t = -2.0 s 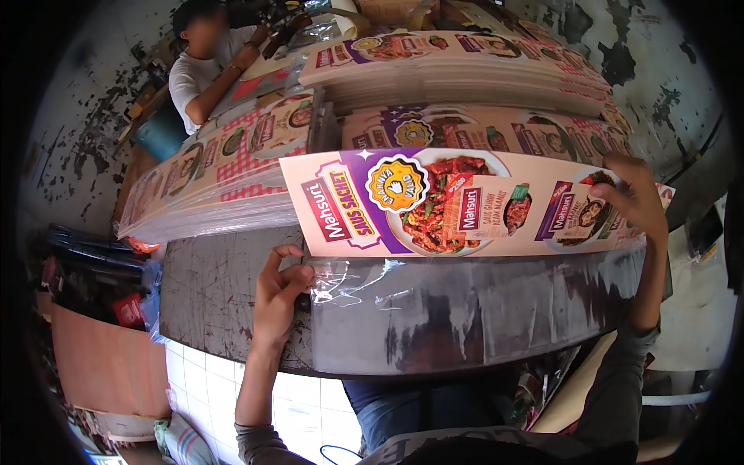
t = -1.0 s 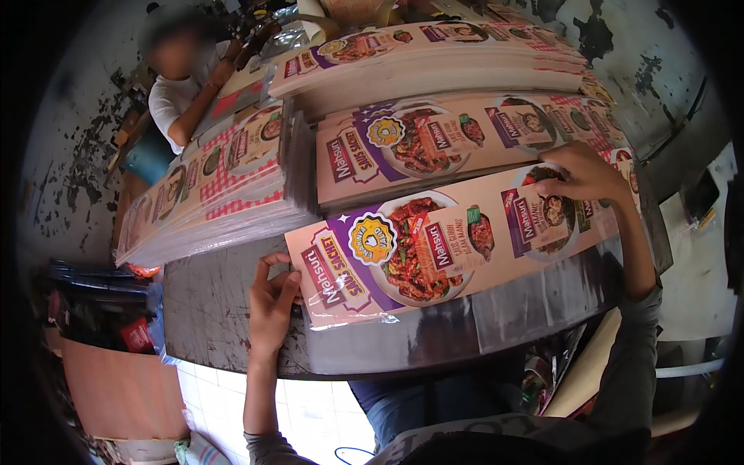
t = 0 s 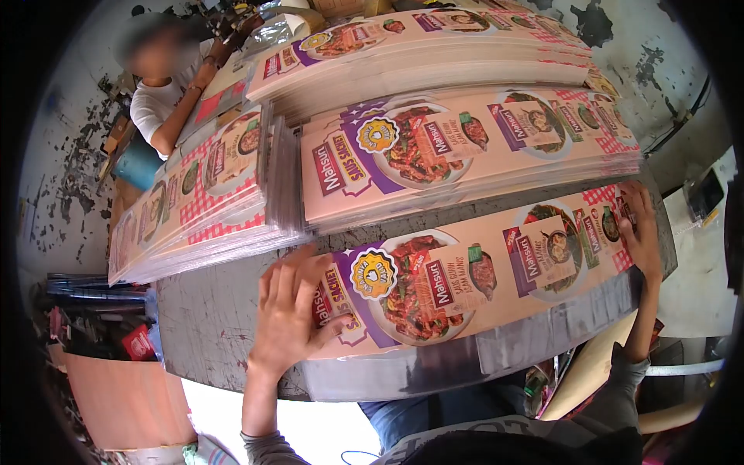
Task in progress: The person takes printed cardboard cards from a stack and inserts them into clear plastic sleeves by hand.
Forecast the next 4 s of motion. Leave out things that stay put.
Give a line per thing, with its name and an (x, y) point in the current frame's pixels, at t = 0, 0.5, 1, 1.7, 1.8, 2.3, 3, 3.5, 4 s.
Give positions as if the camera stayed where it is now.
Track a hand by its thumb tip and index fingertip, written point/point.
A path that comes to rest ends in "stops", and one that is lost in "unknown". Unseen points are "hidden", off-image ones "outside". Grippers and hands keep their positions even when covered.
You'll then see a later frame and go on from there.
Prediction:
printed cardboard card: (482, 270) (476, 272) (478, 280) (478, 293) (478, 294) (477, 294) (476, 310) stops
left hand: (353, 319)/(324, 261) (343, 306)/(318, 260) (335, 301)/(317, 259) (328, 303)/(313, 275) (346, 327)/(313, 273) (349, 330)/(313, 278) (332, 320)/(312, 286) (335, 328)/(315, 292) (355, 334)/(327, 293)
right hand: (618, 220)/(621, 189) (623, 211)/(619, 184) (627, 205)/(625, 191) (629, 208)/(630, 201) (628, 220)/(630, 204) (617, 238)/(624, 206) (620, 230)/(624, 215) (614, 241)/(619, 218) (555, 275)/(580, 234)

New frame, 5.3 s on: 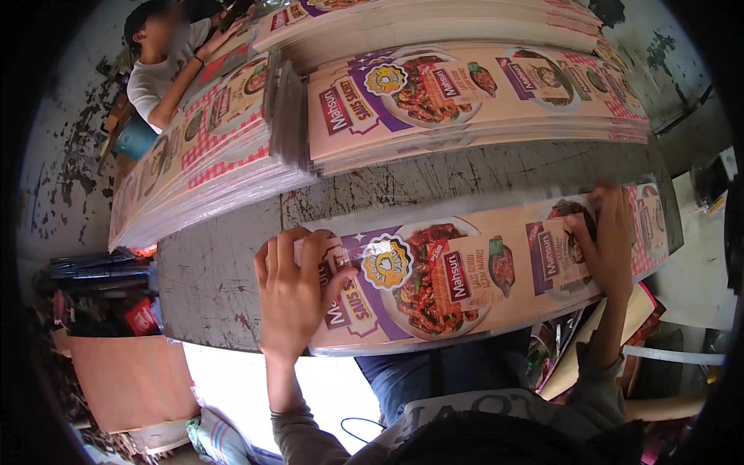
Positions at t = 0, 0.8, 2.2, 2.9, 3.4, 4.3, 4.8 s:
left hand: (351, 269)/(316, 235) (334, 246)/(315, 243) (328, 236)/(319, 230) (321, 230)/(316, 226) (318, 234)/(311, 229) (323, 240)/(309, 237) (324, 237)/(310, 234)
right hand: (570, 217)/(596, 192) (577, 218)/(596, 195) (405, 357)/(398, 280) (630, 213)/(628, 182) (650, 196)/(650, 176) (643, 189)/(651, 183) (639, 179)/(649, 182)

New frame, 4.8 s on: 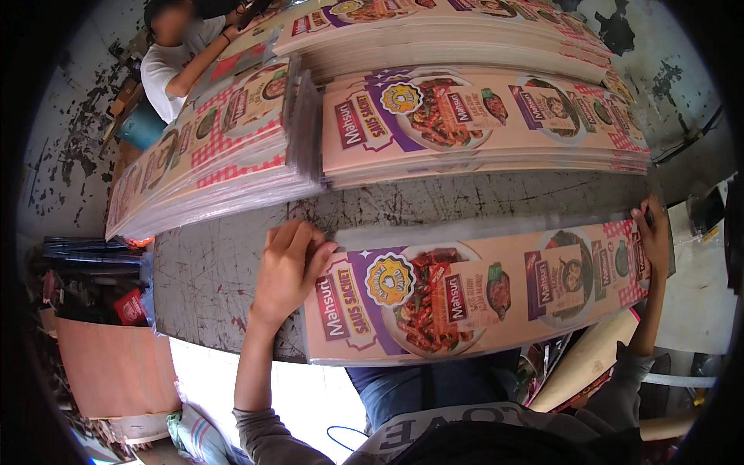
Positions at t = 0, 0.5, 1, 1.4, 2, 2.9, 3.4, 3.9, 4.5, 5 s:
printed cardboard card: (488, 291) (488, 291) (488, 292) (488, 292) (486, 292) (477, 284) (483, 284) (488, 280) (492, 270) (499, 278)
clear plastic sleeve: (488, 284) (488, 284) (489, 285) (488, 285) (486, 285) (478, 278) (484, 278) (489, 274) (493, 264) (500, 271)
left hand: (330, 248)/(316, 245) (328, 242)/(315, 242) (293, 336)/(285, 304) (309, 341)/(298, 315) (308, 335)/(299, 325) (306, 368)/(287, 320) (309, 367)/(284, 319) (313, 356)/(290, 314) (314, 351)/(295, 314) (308, 342)/(287, 309)
right hand: (635, 210)/(645, 213) (635, 206)/(644, 212) (659, 255)/(664, 251) (654, 261)/(659, 259) (654, 258)/(661, 259) (385, 429)/(366, 396) (501, 385)/(470, 311) (571, 365)/(543, 302) (620, 349)/(601, 299) (681, 279)/(672, 256)

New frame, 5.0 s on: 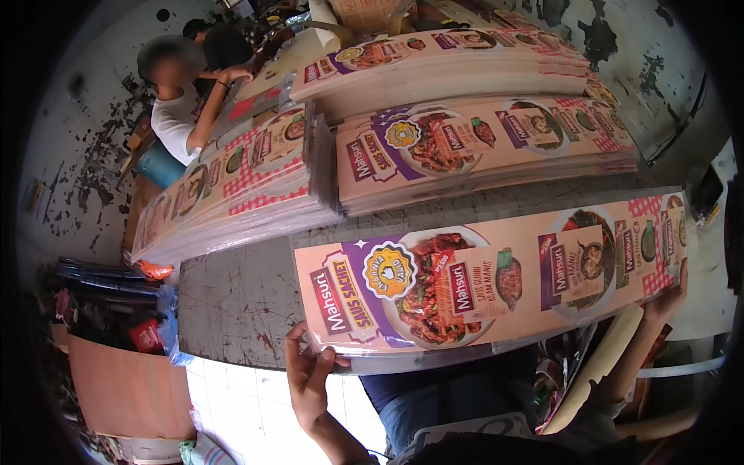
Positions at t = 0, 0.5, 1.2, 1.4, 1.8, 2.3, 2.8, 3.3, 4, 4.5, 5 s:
printed cardboard card: (498, 279) (478, 177) (472, 193) (468, 189) (478, 185) (496, 160) (491, 129) (482, 127) stops
clear plastic sleeve: (498, 273) (478, 172) (472, 191) (468, 186) (478, 182) (496, 157) (491, 127) (482, 125) stops
left hand: (330, 349)/(310, 321) (304, 249)/(289, 229) (313, 235)/(300, 219) (319, 238)/(309, 223) (322, 251)/(315, 236) (323, 244)/(313, 224) (379, 232)/(372, 203) (403, 253)/(399, 211) (432, 377)/(431, 331) (435, 369)/(431, 319) (412, 292)/(394, 253)
right hand: (684, 261)/(672, 242) (665, 182)/(660, 158) (659, 147)/(649, 127) (649, 152)/(640, 137) (648, 154)/(642, 142) (648, 160)/(646, 144) (643, 147)/(636, 138) (627, 149)/(623, 134) (631, 197)/(632, 171) (548, 262)/(545, 214) (507, 90)/(500, 61)

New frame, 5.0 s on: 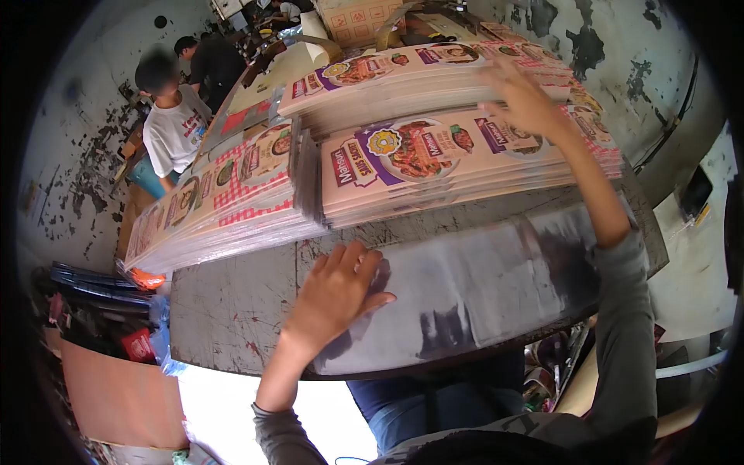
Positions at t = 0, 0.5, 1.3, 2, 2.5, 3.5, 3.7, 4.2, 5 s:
printed cardboard card: (409, 59) (408, 60) (426, 39) (391, 27) (366, 212) (253, 138) (211, 86) (290, 34) (275, 114)
clear plastic sleeve: (479, 291) (474, 290) (476, 291) (480, 294) (476, 298) (473, 307) (471, 305) (475, 295) (472, 298)
left hand: (392, 300)/(375, 263) (391, 297)/(378, 258) (391, 283)/(379, 256) (380, 271)/(378, 258) (383, 269)/(379, 258) (394, 300)/(384, 302) (397, 304)/(389, 307) (398, 307)/(386, 313) (358, 282)/(342, 306)
right hand: (487, 102)/(480, 74) (481, 73)/(491, 59) (473, 86)/(482, 53) (482, 61)/(464, 32) (471, 239)/(450, 195) (337, 147)/(357, 104) (333, 104)/(352, 58) (392, 32)/(406, 5) (381, 133)/(379, 90)

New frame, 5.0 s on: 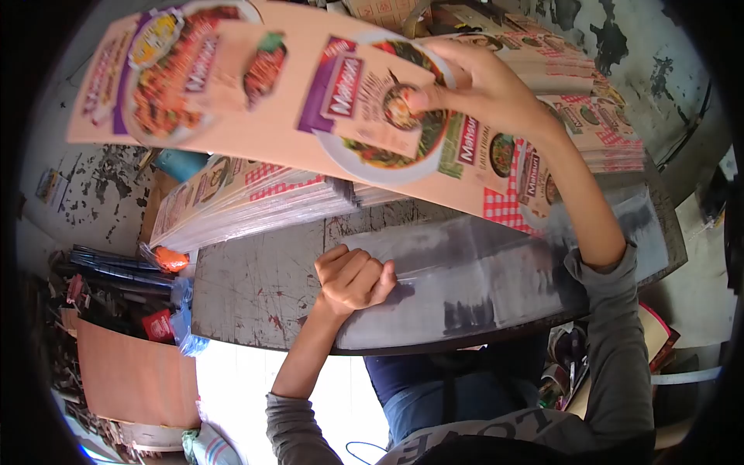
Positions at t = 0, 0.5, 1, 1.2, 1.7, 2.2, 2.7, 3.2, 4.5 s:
printed cardboard card: (308, 93) (484, 180) (485, 192) (487, 194) (494, 194) (496, 193) (494, 194) (490, 204) (489, 235)
clear plastic sleeve: (494, 279) (500, 285) (491, 286) (488, 291) (480, 293) (480, 288) (483, 293) (487, 293) (493, 279)
left hand: (385, 255)/(368, 278) (351, 274)/(343, 267) (330, 258)/(333, 249) (319, 256)/(317, 240) (331, 263)/(314, 239) (329, 259)/(311, 245) (331, 262)/(321, 257) (332, 263)/(323, 266) outside/(456, 414)
right hand: (410, 110)/(408, 71) (574, 172)/(571, 141) (572, 179)/(580, 150) (579, 180)/(570, 146) (586, 179)/(574, 137) (586, 181)/(583, 151) (578, 184)/(583, 155) (574, 181)/(574, 153) (557, 190)/(563, 171)

